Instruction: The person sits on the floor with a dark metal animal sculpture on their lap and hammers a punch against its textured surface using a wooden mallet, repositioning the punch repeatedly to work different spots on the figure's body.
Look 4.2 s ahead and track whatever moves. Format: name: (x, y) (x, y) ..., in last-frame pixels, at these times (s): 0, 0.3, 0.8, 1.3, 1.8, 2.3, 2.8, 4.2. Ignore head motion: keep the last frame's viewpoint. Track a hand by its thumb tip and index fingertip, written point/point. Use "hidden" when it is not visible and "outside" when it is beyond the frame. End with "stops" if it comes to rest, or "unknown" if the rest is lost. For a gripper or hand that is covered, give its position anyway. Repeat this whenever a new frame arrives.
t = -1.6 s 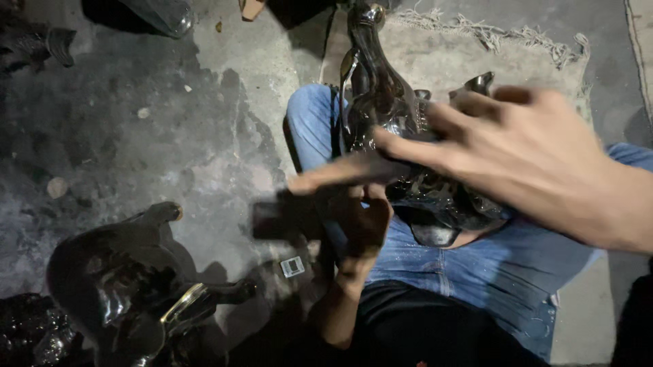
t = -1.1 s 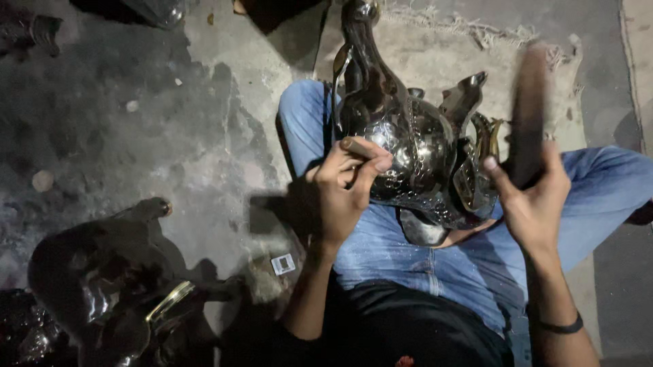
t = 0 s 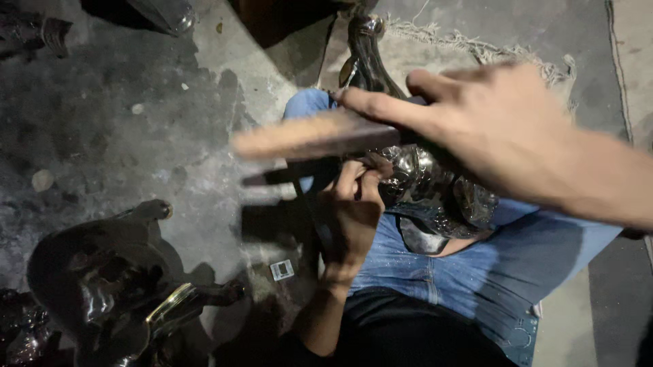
wooden mallet stick: (383, 122) (414, 137) (433, 124) (406, 127) (458, 112) (547, 81) (525, 133) (428, 64)
small metal punch: (375, 163) (372, 165) (365, 169) (372, 166) (386, 149) (408, 144) (419, 137) (401, 134)
left hand: (370, 170)/(377, 170) (374, 173)/(380, 168) (374, 171)/(376, 173) (375, 173)/(379, 170) (386, 156)/(388, 152) (398, 153)/(414, 139) (408, 151)/(424, 134) (399, 143)/(402, 143)
right hand: (457, 106)/(363, 105) (476, 103)/(377, 110) (482, 155)/(423, 88) (468, 114)/(403, 98) (494, 133)/(452, 82) (503, 153)/(508, 110) (501, 157)/(528, 129) (475, 88)/outside

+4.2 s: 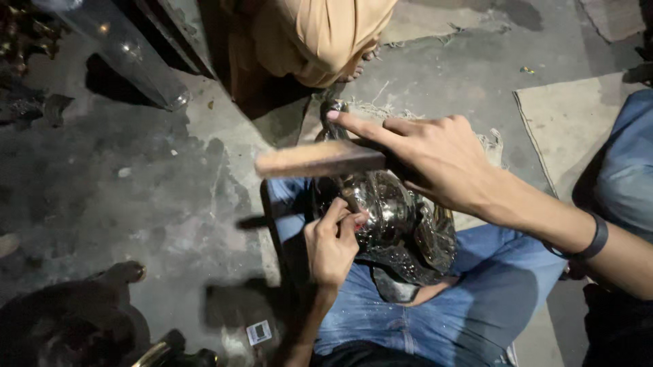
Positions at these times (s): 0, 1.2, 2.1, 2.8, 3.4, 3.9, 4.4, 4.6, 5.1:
wooden mallet stick: (362, 157) (379, 190) (528, 155) (376, 132) (414, 120) (451, 141) (461, 182) (465, 197) (493, 186)
small metal punch: (353, 203) hidden (351, 191) (351, 184) (376, 173) (391, 177) (408, 191) (412, 195) (355, 183)
left hand: (352, 210)/(354, 209) (346, 219)/(339, 216) (361, 196)/(361, 193) (363, 193)/(360, 193) (369, 188)/(372, 175) (379, 190)/(386, 174) (392, 199)/(411, 179) (398, 207)/(421, 184) (359, 193)/(368, 181)
right hand: (397, 171)/(350, 113) (427, 168)/(364, 151) (489, 178)/(513, 153) (407, 139)/(379, 98) (439, 150)/(417, 114) (447, 162)/(444, 132) (470, 198)/(470, 163) (473, 205)/(477, 184) (466, 205)/(478, 193)

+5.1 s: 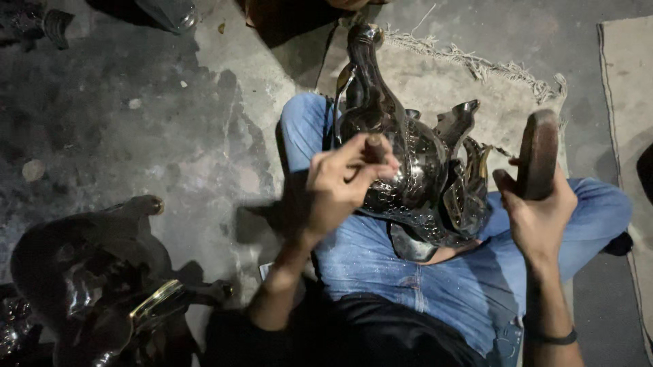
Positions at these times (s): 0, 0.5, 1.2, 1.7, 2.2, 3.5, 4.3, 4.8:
wooden mallet stick: (537, 161) (503, 94) (421, 129) (429, 147) (584, 172) (536, 111) (590, 231) (557, 149)
small metal punch: (377, 150) (370, 161) (368, 177) (383, 167) (399, 156) (400, 164) (416, 153) (426, 155)
left hand: (380, 161)/(391, 150) (376, 169)/(380, 169) (374, 183)/(377, 180) (371, 188)/(365, 180) (402, 173)/(404, 163) (393, 168)/(398, 160) (415, 177)/(412, 155) (411, 177)/(412, 172)
right hand: (500, 179)/(517, 166) (492, 115)/(498, 86) (438, 112)/(381, 95) (473, 120)/(403, 101) (546, 195)/(566, 177) (499, 143)/(478, 88) (554, 208)/(572, 214) (534, 178)/(571, 143)

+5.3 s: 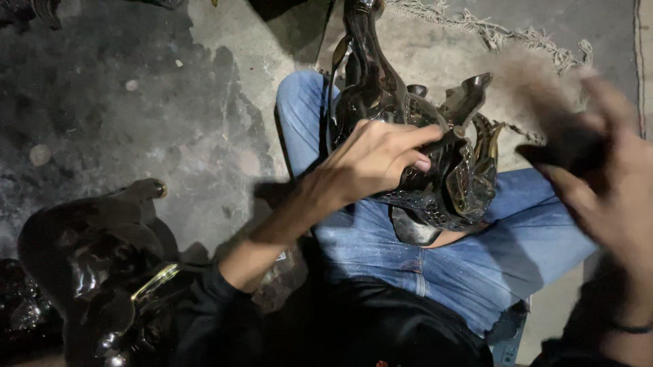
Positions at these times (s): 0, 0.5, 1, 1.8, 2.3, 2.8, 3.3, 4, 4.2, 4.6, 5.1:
wooden mallet stick: (561, 127) (565, 178) (509, 190) (545, 203) (542, 180) (565, 183) (599, 172) (516, 162) (506, 157) (517, 157) (566, 236)
small metal punch: (445, 144) (459, 157) (463, 174) (444, 146) (456, 162) (455, 158) (446, 156) (403, 172) (377, 177) (376, 195) (266, 112)
left hand: (425, 155)/(434, 136) (430, 165)/(468, 139) (430, 180)/(475, 165) (425, 163)/(451, 129) (430, 168)/(464, 146) (422, 166)/(463, 140) (403, 161)/(440, 148) (388, 174)/(410, 161) (388, 187)/(395, 175) (380, 189)/(382, 182) (283, 112)/(273, 104)
right hand: (532, 173)/(544, 107) (509, 194)/(568, 158) (476, 214)/(526, 184) (493, 210)/(528, 184) (526, 204)/(558, 174) (530, 193)/(554, 159) (532, 194)/(562, 157) (541, 181)/(541, 139) (539, 172)/(514, 117) (548, 180)/(499, 113) (542, 250)/(586, 237)

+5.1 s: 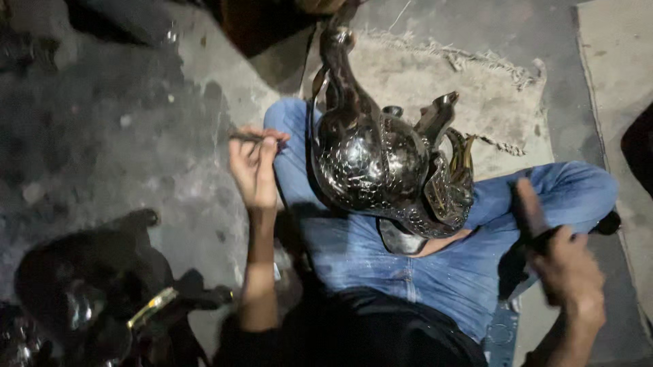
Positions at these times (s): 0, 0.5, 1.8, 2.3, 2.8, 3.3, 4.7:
wooden mallet stick: (539, 234) (493, 259) hidden hidden hidden (507, 292) (467, 47)
small metal punch: (253, 138) (279, 139) (290, 105) (305, 77) (281, 67) (282, 104) (349, 107)
dark engraved metal animal sculpture: (386, 159) (384, 154) (376, 189) (375, 184) stops
left hand: (269, 137)/(259, 130) (299, 130)/(295, 134) (292, 93)/(308, 111) (316, 53)/(322, 89) (299, 51)/(297, 68) (295, 112)/(290, 98) (353, 126)/(334, 92)
right hand: (521, 250)/(559, 235) (476, 148)/(503, 120) (471, 198)/(470, 215) (455, 211)/(453, 221) (479, 225)/(474, 223) (507, 284)/(493, 284) (475, 85)/(465, 42)

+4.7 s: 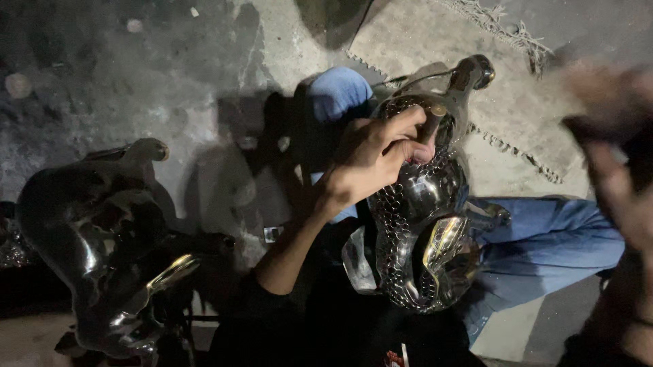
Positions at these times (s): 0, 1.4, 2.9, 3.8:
wooden mallet stick: (602, 107) (493, 55) (454, 76) (582, 154)
small metal punch: (431, 126) (392, 140) (381, 146) (438, 127)
left hand: (423, 144)/(422, 108) (397, 150)/(402, 149) (392, 155)/(392, 151) (426, 152)/(447, 127)
right hand: (582, 146)/(598, 95) (531, 93)/(492, 42) (467, 82)/(400, 62) (531, 177)/(567, 159)

